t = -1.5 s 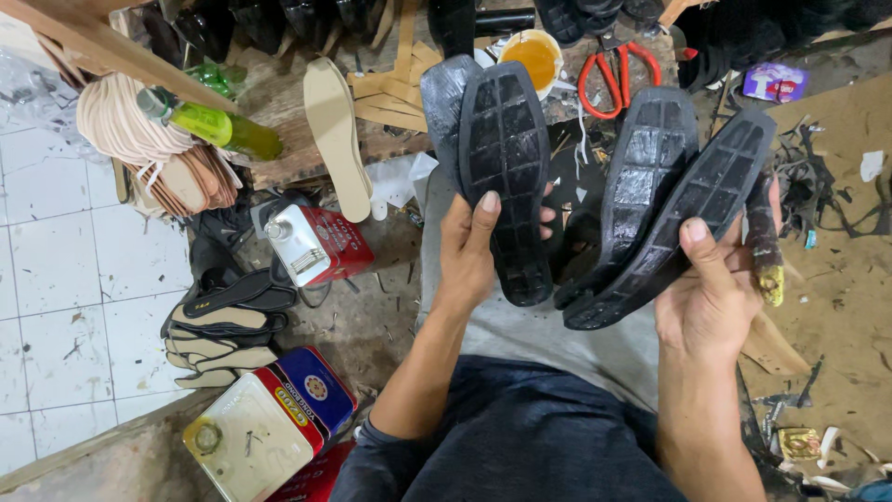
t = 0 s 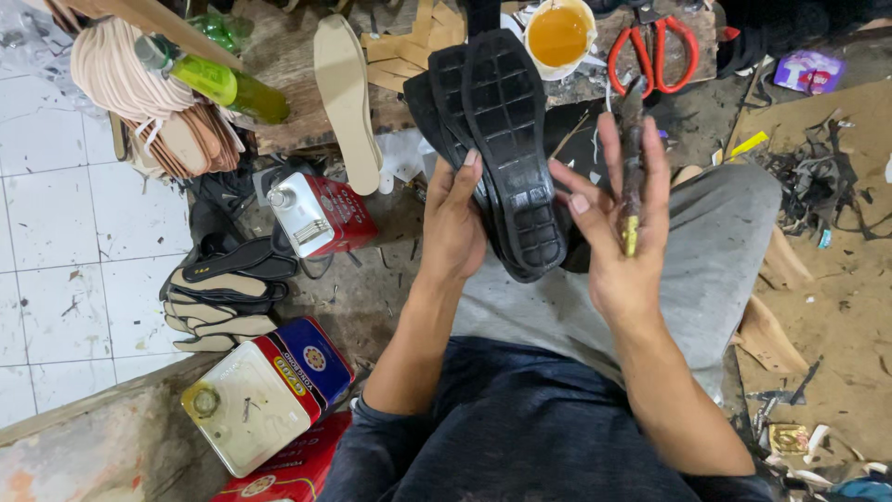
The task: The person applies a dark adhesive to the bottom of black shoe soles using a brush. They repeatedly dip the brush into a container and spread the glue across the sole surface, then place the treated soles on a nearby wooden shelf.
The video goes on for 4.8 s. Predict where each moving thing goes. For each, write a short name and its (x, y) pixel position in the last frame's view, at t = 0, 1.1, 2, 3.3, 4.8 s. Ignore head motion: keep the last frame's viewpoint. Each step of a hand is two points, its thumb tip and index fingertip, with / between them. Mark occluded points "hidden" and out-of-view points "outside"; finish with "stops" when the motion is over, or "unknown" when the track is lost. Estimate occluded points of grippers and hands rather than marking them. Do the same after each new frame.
glue brush with yellow-tipped handle: (631, 170) (598, 154) (635, 7) (554, 156) (576, 226)
black rubber shoe sole: (513, 153) (465, 205) (429, 254) (484, 155) (520, 148)
black rubber shoe sole: (453, 112) (455, 296) (418, 232) stops
left hand: (473, 161)/(478, 128) (449, 243)/(430, 213) (398, 251)/(405, 248) (390, 158)/(470, 102) (408, 133)/(523, 98)
right hand: (570, 205)/(650, 125) (555, 258)/(598, 93) (600, 25)/(600, 13) (513, 182)/(507, 167) (514, 225)/(505, 206)

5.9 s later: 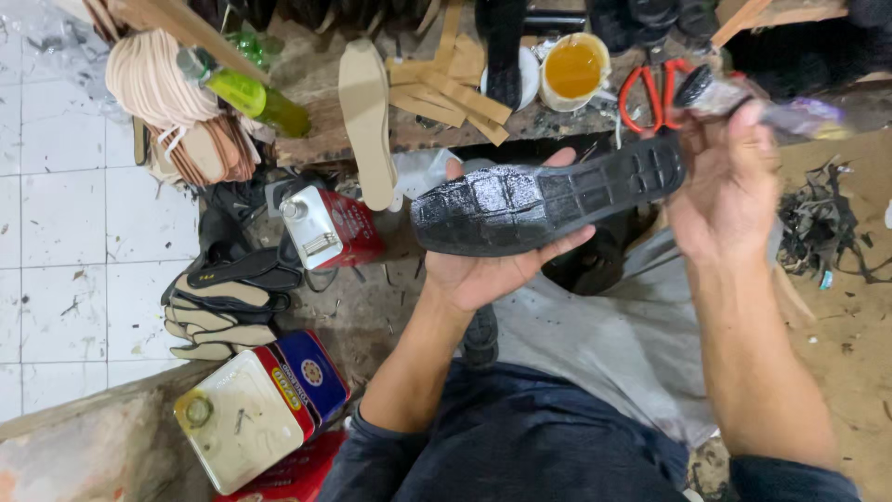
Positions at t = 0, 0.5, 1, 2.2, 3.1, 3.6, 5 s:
glue brush with yellow-tipped handle: (760, 109) (593, 173) (596, 61) (559, 292) (643, 262) (711, 258) (559, 338)
black rubber shoe sole: (546, 199) (433, 269) (507, 333) (517, 228) (510, 243) (513, 244) (538, 173)
left hand: (442, 150)/(559, 139) (410, 216)/(431, 186) (482, 300)/(516, 274) (415, 221)/(510, 172) (394, 206)/(513, 194) (398, 210)/(514, 201) (430, 193)/(535, 154)
right hand: (751, 123)/(711, 116) (583, 177)/(560, 170) (590, 81)/(601, 75) (535, 257)/(531, 239) (587, 242)/(590, 228) (641, 229)/(637, 210) (531, 297)/(525, 276)

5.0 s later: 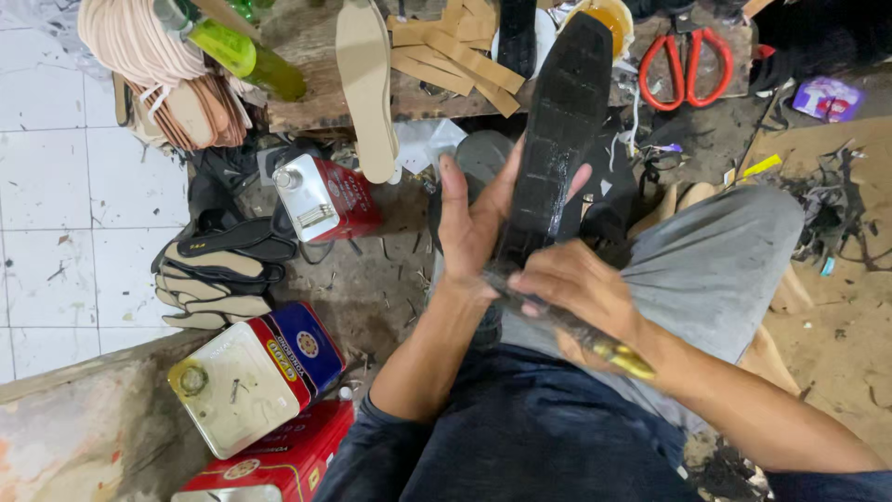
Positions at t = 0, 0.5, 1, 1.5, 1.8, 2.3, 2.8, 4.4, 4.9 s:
glue brush with yellow-tipped handle: (569, 323) (549, 381) (587, 369) (561, 390) (667, 291) (578, 365) (632, 275) (728, 227) (779, 278)
black rubber shoe sole: (555, 146) (543, 159) (508, 131) (478, 108) (534, 113) (566, 142) (554, 187) outside outside
left hand: (437, 165)/(551, 126) (432, 142)/(540, 115) (411, 141)/(502, 83) (395, 165)/(461, 73) (423, 159)/(528, 96) (428, 156)/(556, 124) (421, 163)/(561, 157) outside outside
right hand: (541, 279)/(536, 258) (528, 340)/(516, 315) (543, 295)/(546, 281) (533, 321)/(544, 300) (582, 245)/(576, 224) (557, 288)/(546, 261) (614, 247)/(612, 222) (701, 234)/(691, 214) (747, 274)/(741, 259)

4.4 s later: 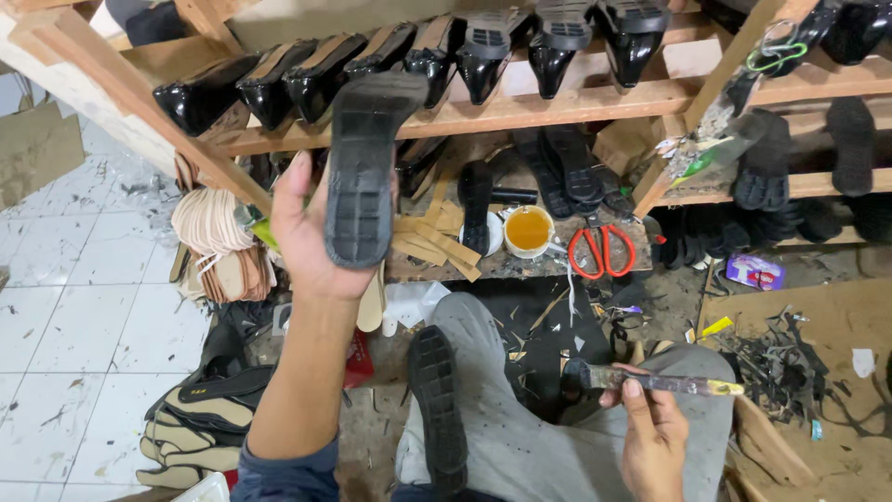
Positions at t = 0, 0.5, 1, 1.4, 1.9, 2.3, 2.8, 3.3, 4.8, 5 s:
glue brush with yellow-tipped handle: (655, 381) (733, 436) (716, 417) (686, 368) (627, 272) (566, 218) (557, 217) (589, 253) (532, 446) (545, 460)
black rubber shoe sole: (367, 167) (397, 34) hidden hidden hidden hidden hidden hidden hidden hidden
black rubber shoe sole: (438, 409) (438, 409) (438, 409) (442, 408) (457, 395) (435, 398) (376, 413) (429, 321) (452, 310) (451, 314)
left hand: (296, 161)/(357, 137) outside/(351, 7) unknown
right hand: (633, 386)/(624, 368) (703, 431)/(695, 416) (685, 414)/(677, 398) (653, 372)/(646, 362) (587, 282)/(584, 283) (548, 233)/(556, 227) (542, 238)/(557, 239) (542, 272)/(540, 263) (484, 434)/(471, 406) (488, 427)/(481, 408)

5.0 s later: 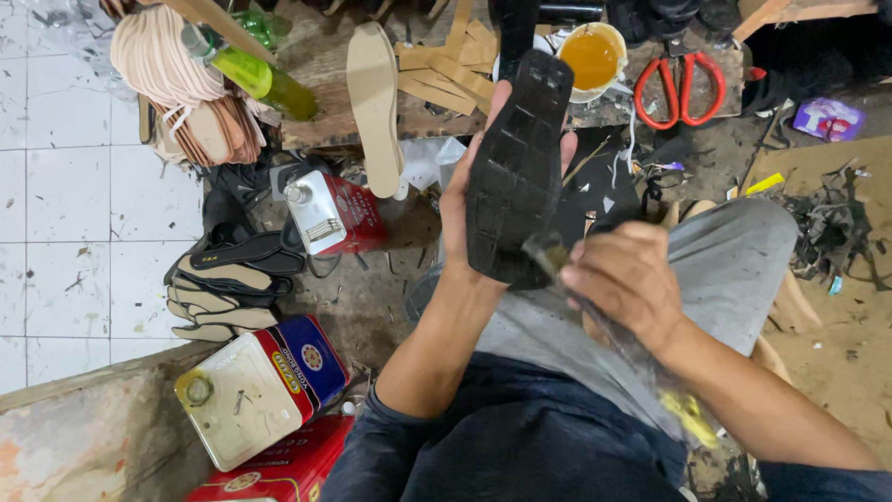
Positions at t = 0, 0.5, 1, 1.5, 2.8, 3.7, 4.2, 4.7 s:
glue brush with yellow-tipped handle: (620, 339) (691, 338) (641, 139) (671, 19) (640, 180) (630, 163) (610, 212) (656, 29)
black rubber shoe sole: (519, 170) (500, 181) (464, 163) (445, 245) (510, 244) (511, 218) (516, 200) (489, 227)
left hand: (473, 136)/(504, 87) (463, 141)/(515, 113) (395, 162)/(444, 103) (406, 220)/(439, 177) (436, 215)/(515, 163) (433, 197)/(515, 172) (418, 185)/(525, 157) (438, 215)/(479, 195)
right hand: (547, 302)/(544, 285) (599, 290)/(597, 261) (655, 156)/(620, 147) (624, 43)/(629, 35) (558, 190)/(553, 170) (576, 180)/(574, 162) (552, 231)/(547, 208) (630, 59)/(648, 59)

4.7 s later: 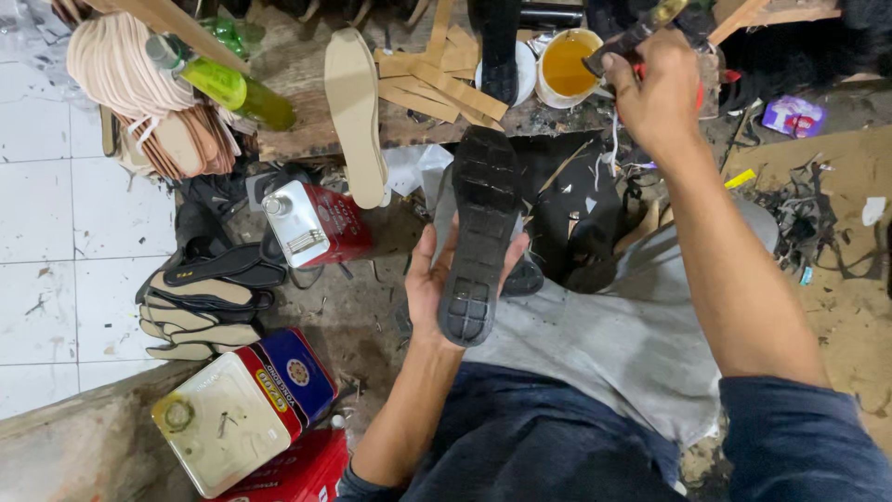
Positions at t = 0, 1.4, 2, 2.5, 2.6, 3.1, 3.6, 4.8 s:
glue brush with yellow-tipped handle: (634, 33) (633, 168) (689, 143) (670, 206) (606, 311) (562, 370) (691, 229) (670, 250)
black rubber shoe sole: (478, 234) (528, 162) (531, 183) (526, 188) (513, 181) (526, 177) (527, 92) (480, 95)
left hand: (426, 226)/(467, 203) (445, 172)/(524, 132) (430, 171)/(535, 154) (402, 174)/(525, 162) (394, 181)/(513, 160) (402, 171)/(527, 150) (406, 159)/(510, 121) (480, 20)/(429, 0)
right hand: (610, 63)/(627, 63) (568, 201)/(561, 183) (586, 177)/(581, 159) (607, 191)/(612, 174) (576, 239)/(577, 225) (526, 324)/(520, 304) (601, 247)/(591, 227) (629, 258)/(619, 242)

